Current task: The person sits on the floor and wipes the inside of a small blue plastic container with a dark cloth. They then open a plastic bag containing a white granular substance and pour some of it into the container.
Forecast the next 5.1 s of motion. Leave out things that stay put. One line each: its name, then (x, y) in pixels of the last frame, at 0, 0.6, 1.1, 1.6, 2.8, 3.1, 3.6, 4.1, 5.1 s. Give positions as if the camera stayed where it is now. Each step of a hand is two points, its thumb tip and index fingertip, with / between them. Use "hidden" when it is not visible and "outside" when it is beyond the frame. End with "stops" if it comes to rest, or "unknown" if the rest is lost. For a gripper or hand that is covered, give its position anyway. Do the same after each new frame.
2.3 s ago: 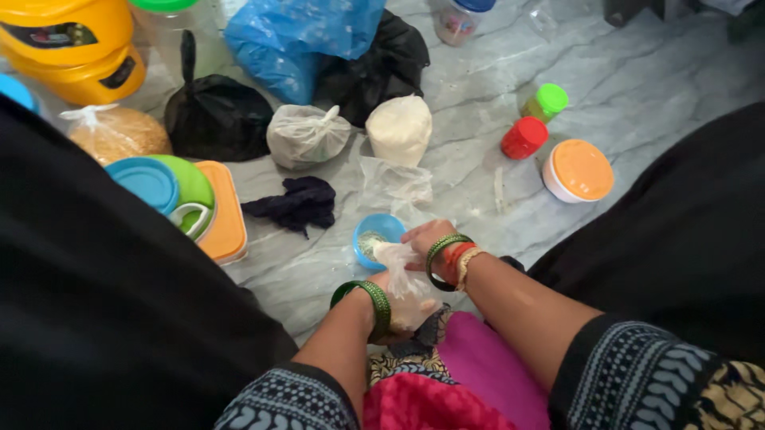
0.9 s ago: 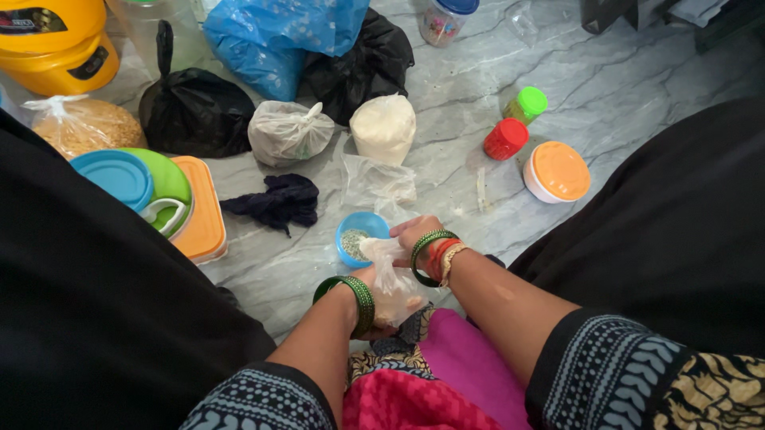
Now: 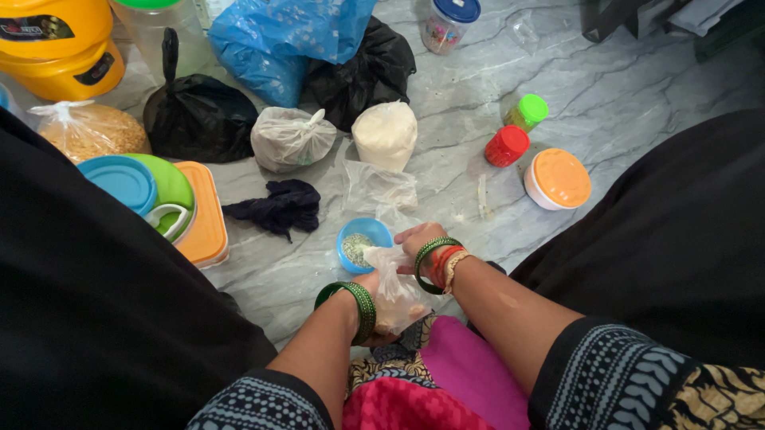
clear plastic bag: (394, 290) (394, 287) (393, 286) (393, 287) (395, 287) (394, 285) (394, 284) (393, 281) (398, 272)
left hand: (402, 280)/(411, 291) (401, 277)/(412, 293) (393, 275)/(407, 293) (386, 273)/(404, 293) (387, 265)/(410, 292) (374, 265)/(399, 291) (363, 248)/(366, 276) (368, 253)/(395, 288) (377, 251)/(401, 291)
right hand: (406, 249)/(392, 240) (407, 245)/(392, 236) (405, 247)/(390, 235) (403, 245)/(393, 234) (408, 245)/(401, 233) (404, 243)/(400, 232) (404, 242)/(400, 230) (393, 236)/(401, 216) (394, 232)/(405, 211)

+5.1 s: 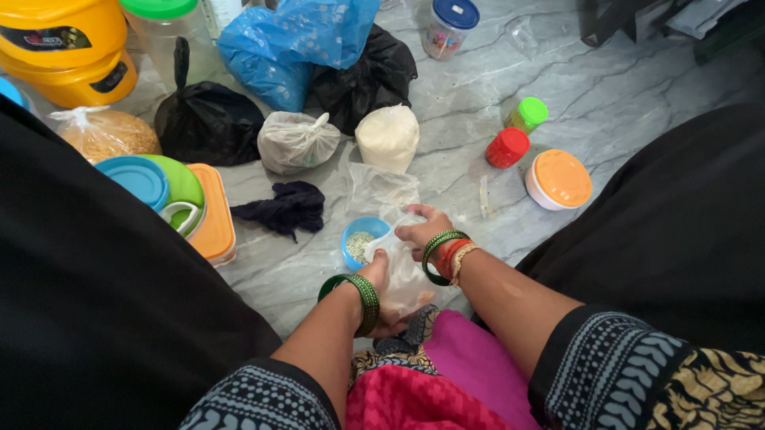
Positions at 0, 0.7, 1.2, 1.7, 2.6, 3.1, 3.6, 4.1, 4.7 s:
left hand: (380, 248)/(404, 288) (386, 256)/(398, 291) (383, 258)/(397, 291) (380, 260)/(396, 294) (382, 258)/(395, 293) (396, 267)/(401, 285) (379, 274)/(395, 315) (381, 283)/(400, 311) (397, 278)/(397, 305)
right hand: (397, 230)/(408, 209) (409, 235)/(406, 210) (408, 235)/(407, 210) (409, 235)/(407, 210) (411, 233)/(409, 208) (416, 234)/(410, 209) (418, 226)/(411, 207) (410, 215)/(405, 209) (410, 231)/(401, 206)

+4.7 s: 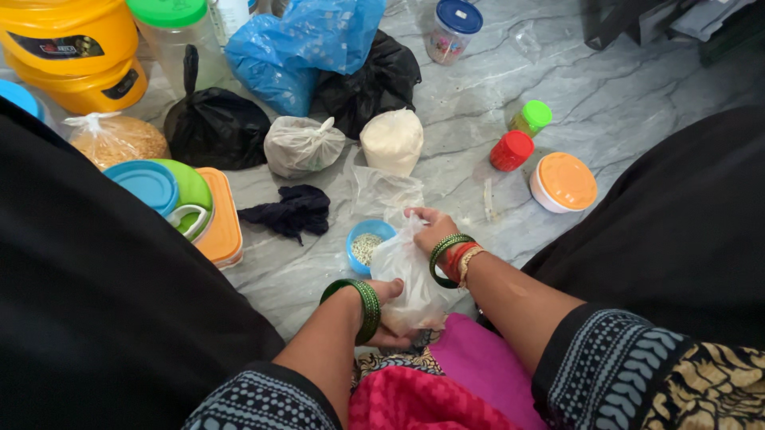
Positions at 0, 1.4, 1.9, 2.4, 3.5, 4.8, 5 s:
clear plastic bag: (406, 275) (403, 252) (404, 248) (403, 243) (403, 233) (393, 221) (390, 221)
left hand: (403, 281)/(403, 309) (393, 259)/(414, 278) (386, 254)/(409, 281) (391, 255)/(398, 276) (400, 285)/(403, 282) (395, 269)/(400, 264) (392, 270)/(399, 265)
right hand: (414, 236)/(406, 211) (401, 230)/(418, 209) (420, 250)/(420, 225) (432, 221)/(429, 215) (439, 246)/(444, 234) (438, 258)/(455, 196) (438, 255)/(454, 186)

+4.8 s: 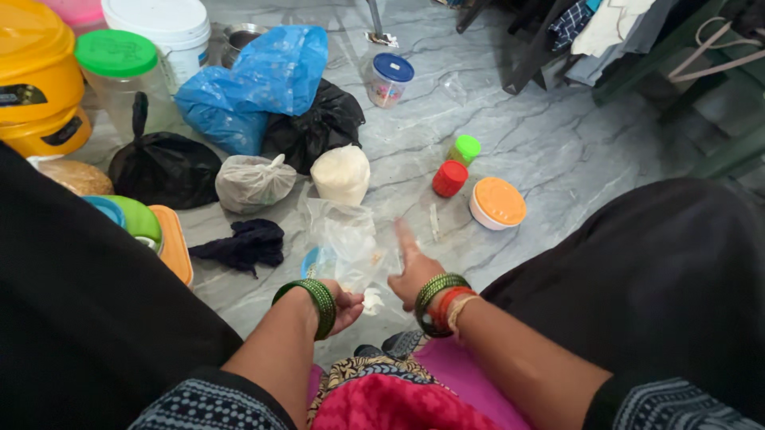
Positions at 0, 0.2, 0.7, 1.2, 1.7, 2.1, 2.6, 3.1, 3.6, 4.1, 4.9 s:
left hand: (355, 299)/(360, 295) (352, 301)/(359, 295) (352, 302)/(360, 296) (351, 305)/(363, 299) (352, 301)/(363, 297) (351, 300)/(362, 295) (343, 294)/(351, 292) (348, 289)/(342, 278) (329, 299)/(335, 301) (330, 292)/(305, 259) (331, 287)/(315, 243)
right hand: (394, 283)/(406, 225) (393, 280)/(404, 216) (397, 275)/(399, 227) (390, 260)/(388, 239) (400, 249)/(394, 232) (401, 260)/(380, 223) (383, 278)/(375, 266) (374, 275)/(374, 267) (376, 264)/(379, 256) stops

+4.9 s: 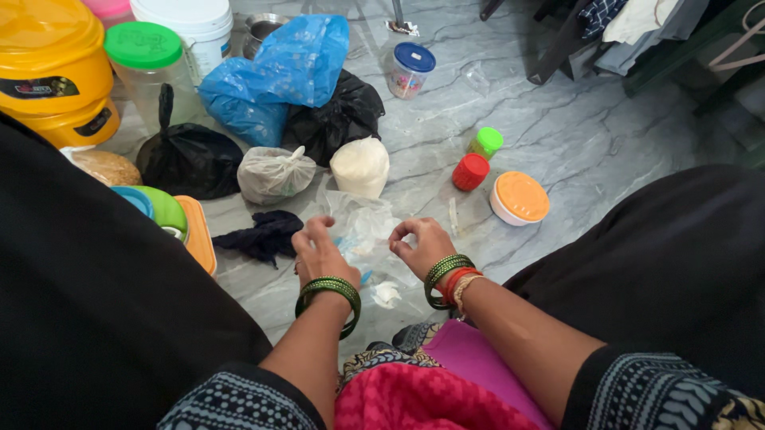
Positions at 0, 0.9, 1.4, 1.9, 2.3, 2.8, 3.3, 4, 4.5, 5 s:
clear plastic bag: (362, 241) (363, 240) (364, 241) (363, 242) (361, 242) (334, 228) (292, 231) (327, 207) (327, 214) (339, 199)
left hand: (349, 271)/(333, 227) (356, 291)/(353, 234) (355, 290)/(348, 233) (356, 286)/(343, 246) (350, 256)/(343, 247) (311, 245)/(307, 239) (260, 254)/(266, 246) (296, 224)/(295, 224) (292, 219)/(287, 226) (288, 210)/(289, 216)
right hand: (393, 247)/(396, 242) (394, 247)/(396, 240) (395, 248)/(396, 241) (397, 244)/(397, 240) (390, 234)/(392, 228) (415, 220)/(412, 215) (416, 216)/(414, 210) (405, 234)/(406, 218) (412, 225)/(409, 209) (409, 196)/(410, 179)

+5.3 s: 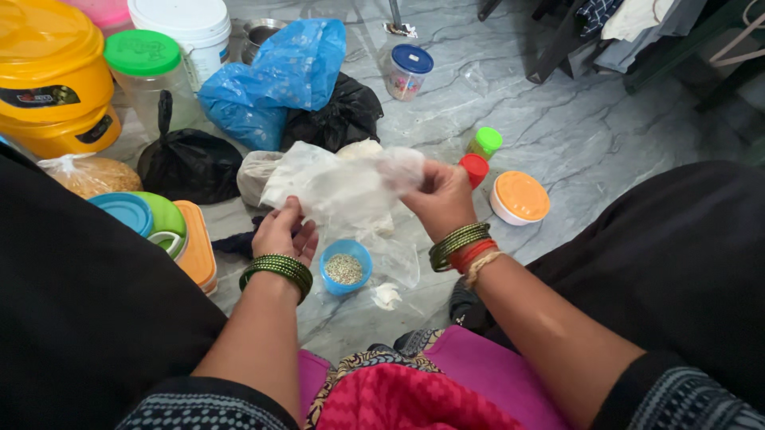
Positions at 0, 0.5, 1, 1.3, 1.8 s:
clear plastic bag: (341, 185) (345, 179) (353, 199) (376, 205) (387, 215)
left hand: (292, 198)/(294, 206) (295, 181)/(293, 185) (308, 178)/(307, 184) (345, 183)/(340, 183) (368, 210)/(359, 165)
right hand: (396, 191)/(389, 172) (360, 206)/(334, 192) (336, 203)/(334, 188) (371, 182)/(352, 180) (385, 178)/(366, 179)

